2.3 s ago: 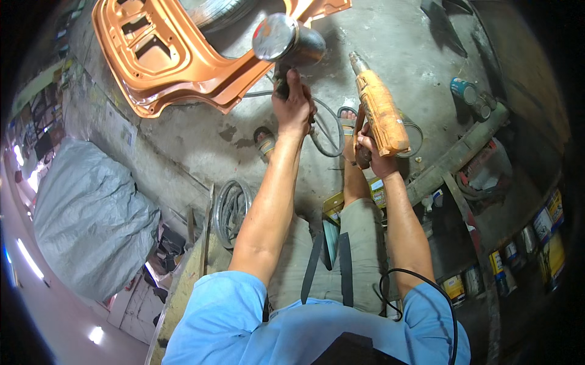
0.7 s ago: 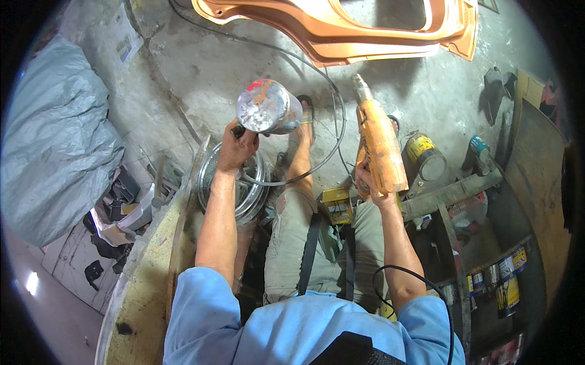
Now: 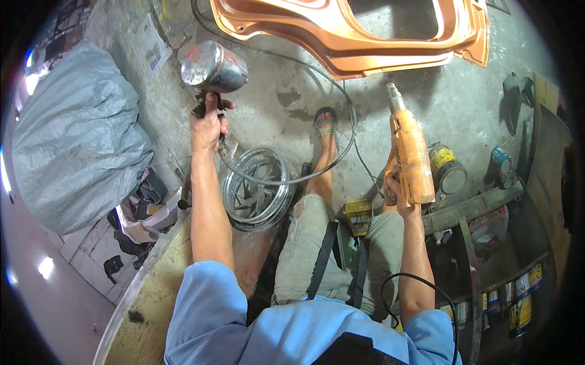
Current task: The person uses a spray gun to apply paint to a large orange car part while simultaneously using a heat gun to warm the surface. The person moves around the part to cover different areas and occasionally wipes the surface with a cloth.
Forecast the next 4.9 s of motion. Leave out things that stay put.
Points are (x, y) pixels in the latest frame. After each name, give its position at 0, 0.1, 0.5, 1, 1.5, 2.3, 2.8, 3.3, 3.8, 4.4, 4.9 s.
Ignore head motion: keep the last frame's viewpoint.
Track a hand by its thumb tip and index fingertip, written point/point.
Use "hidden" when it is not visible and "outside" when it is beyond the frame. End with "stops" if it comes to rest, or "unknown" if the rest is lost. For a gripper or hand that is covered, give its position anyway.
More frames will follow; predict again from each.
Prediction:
spray gun with metal cup: (212, 77) (213, 77) (226, 71) (415, 39) (443, 18) (499, 47) (441, 76) (288, 50) (318, 4) (201, 56) outside
orange heat gun: (410, 152) (413, 153) (413, 156) (434, 164) (458, 151) (472, 152) (469, 158) (418, 146) (418, 137) (380, 145) (368, 120)
left hand: (210, 90)/(220, 98) (212, 91)/(220, 100) (225, 86)/(241, 102) (413, 58)/(407, 74) (444, 22)/(434, 39) (499, 51)/(480, 56) (435, 98)/(431, 100) (283, 67)/(295, 84) (310, 11)/(311, 33) (196, 71)/(219, 77) outside/(220, 12)
right hand: (387, 178)/(392, 171) (389, 181)/(394, 174) (389, 182)/(396, 170) (412, 182)/(416, 178) (435, 166)/(438, 163) (453, 166)/(454, 164) (447, 174)/(450, 169) (400, 175)/(405, 165) (394, 167)/(400, 154) (359, 176)/(372, 164) (342, 151)/(346, 145)

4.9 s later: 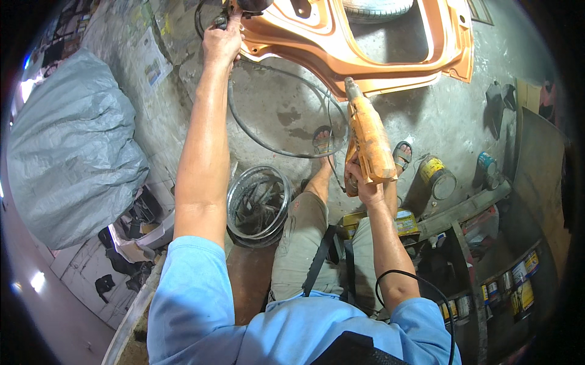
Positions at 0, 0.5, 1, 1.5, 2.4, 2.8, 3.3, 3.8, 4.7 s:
spray gun with metal cup: (242, 7) (264, 5) (214, 61) (291, 131) (171, 193) (149, 172) (100, 120) (124, 82) (101, 36)
orange heat gun: (370, 137) (364, 139) (361, 144) (373, 155) (439, 143) (453, 131) (426, 84) (275, 26) (251, 117)
left hand: (243, 9)/(242, 33) (257, 12)/(251, 37) (207, 74)/(208, 88) (277, 141)/(278, 132) (165, 201)/(156, 184) (142, 184)/(143, 171) (99, 136)/(103, 136) (110, 96)/(117, 100) (89, 51)/(97, 53)
right hand: (348, 166)/(351, 161) (343, 167)/(349, 164) (339, 171)/(344, 168) (346, 173)/(350, 174) (409, 139)/(409, 145) (420, 119)/(415, 134) (382, 87)/(383, 90) (251, 69)/(261, 72) (225, 116)/(225, 121)

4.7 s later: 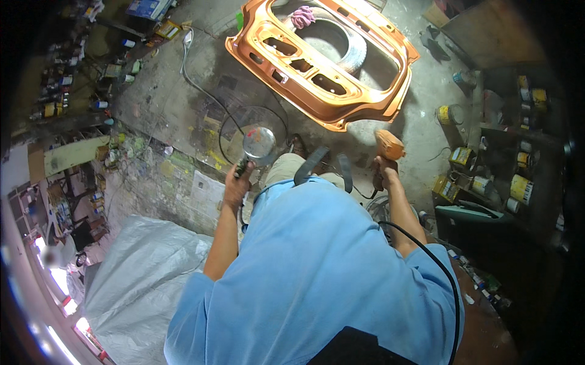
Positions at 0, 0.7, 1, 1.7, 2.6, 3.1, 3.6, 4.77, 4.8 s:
spray gun with metal cup: (256, 149) (238, 130) (227, 131) (261, 140) (258, 141) (258, 138) (250, 136) (251, 147) (251, 147)
orange heat gun: (388, 146) (317, 95) (326, 96) (377, 140) (376, 131) (389, 135) (329, 101) stops
left hand: (252, 162)/(252, 167) (229, 141)/(230, 145) (219, 143)/(221, 147) (247, 153)/(243, 142) (245, 154)/(242, 145) (245, 150)/(243, 143) (239, 151)/(237, 144) (240, 160)/(238, 153) (240, 159)/(238, 152)
right hand: (375, 157)/(376, 159) (308, 116)/(308, 120) (316, 115)/(318, 119) (360, 150)/(360, 155) (361, 142)/(362, 144) (372, 144)/(371, 148) (319, 124)/(320, 126) stops

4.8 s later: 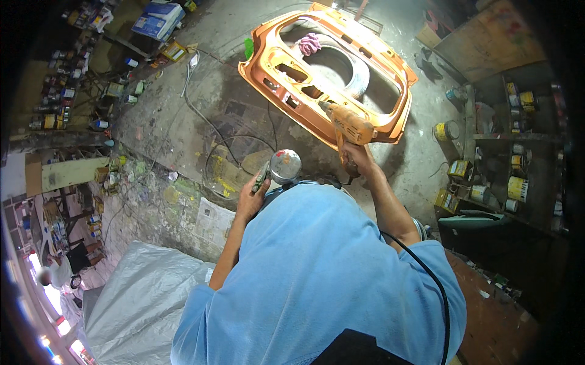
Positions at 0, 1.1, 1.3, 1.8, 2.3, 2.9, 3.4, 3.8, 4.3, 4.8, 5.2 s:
spray gun with metal cup: (279, 167) (281, 159) (280, 158) (268, 158) (209, 141) (153, 140) (115, 125) (89, 104) (82, 49) (147, 34) (164, 12)
orange heat gun: (351, 125) (354, 142) (370, 145) (354, 140) (318, 106) (306, 104) (274, 85) (252, 76) (256, 68) (246, 49) (244, 35)
left hand: (270, 179)/(264, 172) (272, 171)/(268, 165) (271, 171)/(268, 165) (255, 170)/(249, 161) (202, 159)/(197, 158) (151, 157)/(150, 156) (107, 127)/(110, 110) (85, 94)/(87, 81) (81, 49)/(86, 33) (136, 34)/(145, 24) (157, 11)/(165, 5)
right hand: (343, 146)/(343, 148) (349, 161)/(350, 160) (360, 159)/(361, 159) (351, 159)/(354, 162) (319, 130)/(324, 132) (306, 125)/(311, 123) (267, 102)/(270, 107) (243, 92)/(246, 95) (242, 82)/(244, 84) (232, 58)/(232, 61) (230, 41)/(229, 44)

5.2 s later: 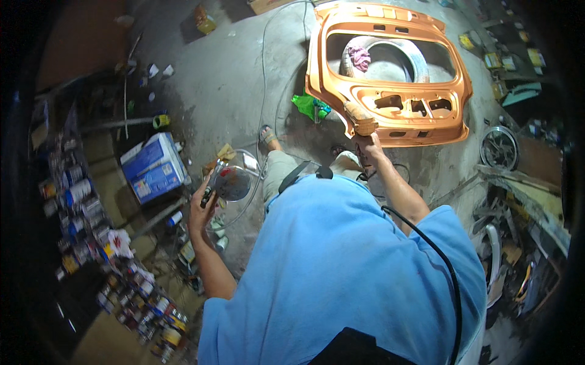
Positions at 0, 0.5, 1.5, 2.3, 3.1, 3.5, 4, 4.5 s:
spray gun with metal cup: (228, 182) (187, 156) (174, 41) outside outside outside outside outside
orange heat gun: (361, 119) (332, 101) (307, 73) (268, 75) (285, 67) (290, 69) (287, 41) (294, 71)
left hand: (219, 192)/(211, 173) (174, 162)/(176, 148) (164, 40)/(170, 37) outside outside outside stops
right hand: (353, 137)/(355, 141) (319, 117)/(322, 122) (288, 77)/(288, 82) (253, 67)/(252, 70) (266, 60)/(267, 67) (271, 63)/(271, 68) (268, 41)/(277, 49) (277, 65)/(278, 73)

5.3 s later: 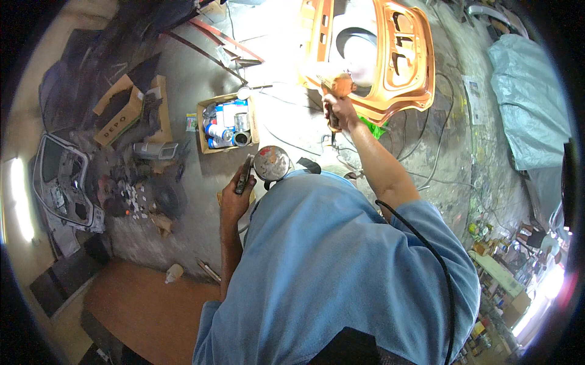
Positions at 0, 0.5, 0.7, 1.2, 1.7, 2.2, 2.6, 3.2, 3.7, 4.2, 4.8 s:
spray gun with metal cup: (265, 166) (255, 169) (243, 168) (223, 172) (237, 143) (218, 149) (260, 78) (345, 130) (333, 137) (324, 134) (325, 135)
orange heat gun: (335, 83) (360, 75) (368, 87) (355, 68) (362, 77) (361, 96) (354, 86) (343, 79) (334, 79) stops
left hand: (253, 179)/(243, 167) (244, 180)/(236, 169) (240, 183)/(235, 180) (225, 183)/(232, 191) (236, 156)/(233, 161) (217, 159)/(217, 164) (251, 91)/(250, 99) (322, 123)/(316, 118) (288, 16)/(290, 7) outside outside
right hand: (323, 98)/(325, 102) (340, 83)/(343, 85) (344, 94)/(347, 98) (341, 79)/(342, 83) (348, 87)/(350, 91) (346, 110)/(349, 113) (334, 97)/(336, 98) (335, 96)/(332, 94) (323, 98)/(323, 96) stops

